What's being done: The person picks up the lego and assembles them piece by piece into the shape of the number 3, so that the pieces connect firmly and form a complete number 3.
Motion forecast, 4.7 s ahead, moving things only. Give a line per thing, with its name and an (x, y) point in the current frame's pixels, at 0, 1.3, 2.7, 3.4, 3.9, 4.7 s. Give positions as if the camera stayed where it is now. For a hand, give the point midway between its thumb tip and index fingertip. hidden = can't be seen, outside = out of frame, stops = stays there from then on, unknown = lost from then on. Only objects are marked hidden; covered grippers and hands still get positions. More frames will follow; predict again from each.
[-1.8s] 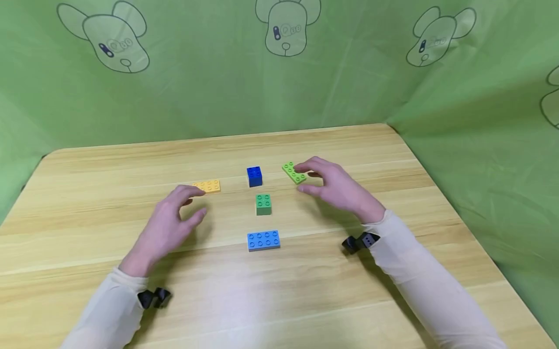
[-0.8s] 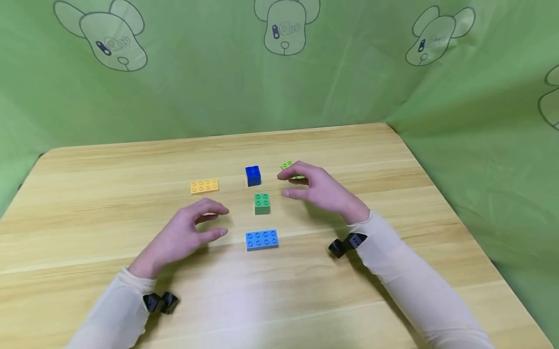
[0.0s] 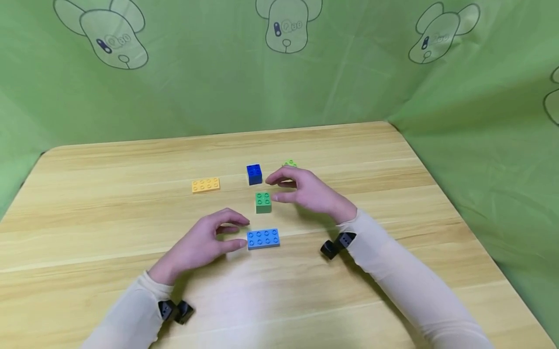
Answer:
green square lego brick: (263, 202) (263, 201) (272, 199) (272, 215) (272, 225) (270, 228)
right hand: (283, 189) (275, 198) (285, 197) (284, 213) (284, 223) (283, 228)

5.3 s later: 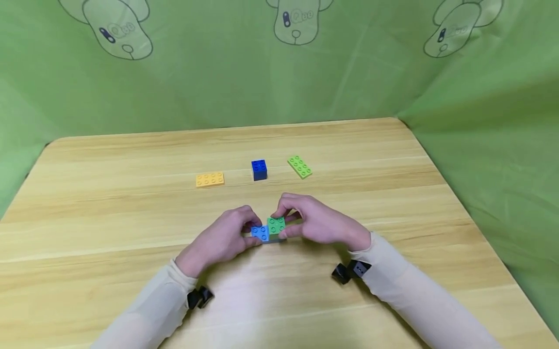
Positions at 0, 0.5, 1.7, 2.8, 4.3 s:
left hand: (276, 234) (276, 234) (271, 226) (234, 179) (223, 181)

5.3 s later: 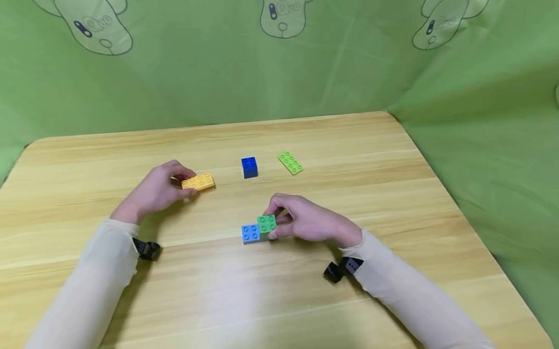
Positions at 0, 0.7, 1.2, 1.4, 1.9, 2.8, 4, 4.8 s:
yellow flat lego plate: (198, 182) (206, 190) (209, 190) (211, 190) (218, 195) (239, 206) (257, 223) (259, 224)
left hand: (210, 186) (218, 193) (222, 193) (223, 194) (230, 198) (249, 209) (269, 225) (271, 226)

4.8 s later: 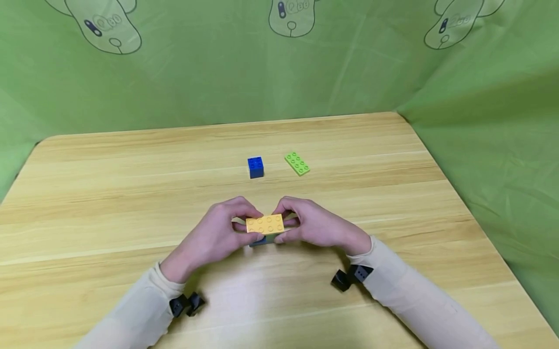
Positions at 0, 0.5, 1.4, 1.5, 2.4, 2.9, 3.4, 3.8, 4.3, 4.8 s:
left hand: (277, 227) (277, 228) (275, 228) (275, 228) (261, 205) (251, 166) (259, 160) (264, 162) (271, 163) (270, 167)

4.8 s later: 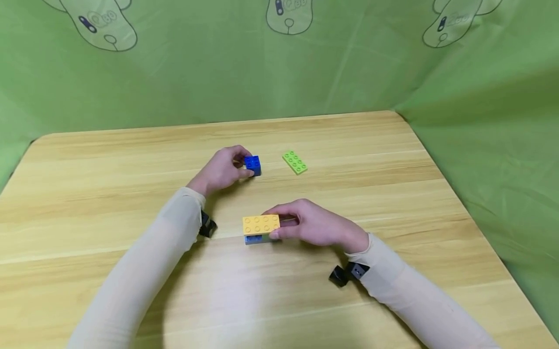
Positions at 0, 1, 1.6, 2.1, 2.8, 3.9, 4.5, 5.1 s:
dark blue square lego brick: (252, 166) (246, 165) (243, 174) (240, 179) (238, 180) (248, 189) (261, 201) (264, 204)
left hand: (268, 166) (262, 165) (257, 174) (256, 179) (255, 181) (265, 192) (277, 204) (281, 208)

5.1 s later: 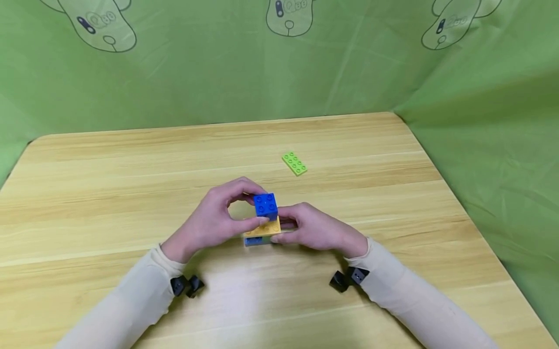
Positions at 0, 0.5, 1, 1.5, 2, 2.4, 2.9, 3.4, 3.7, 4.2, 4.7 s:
dark blue square lego brick: (266, 207) (271, 214) (272, 217) stops
left hand: (282, 210) (287, 218) (288, 221) (287, 223) (287, 224) (286, 224) (286, 224) (285, 224) (284, 225) (284, 217) (275, 176)

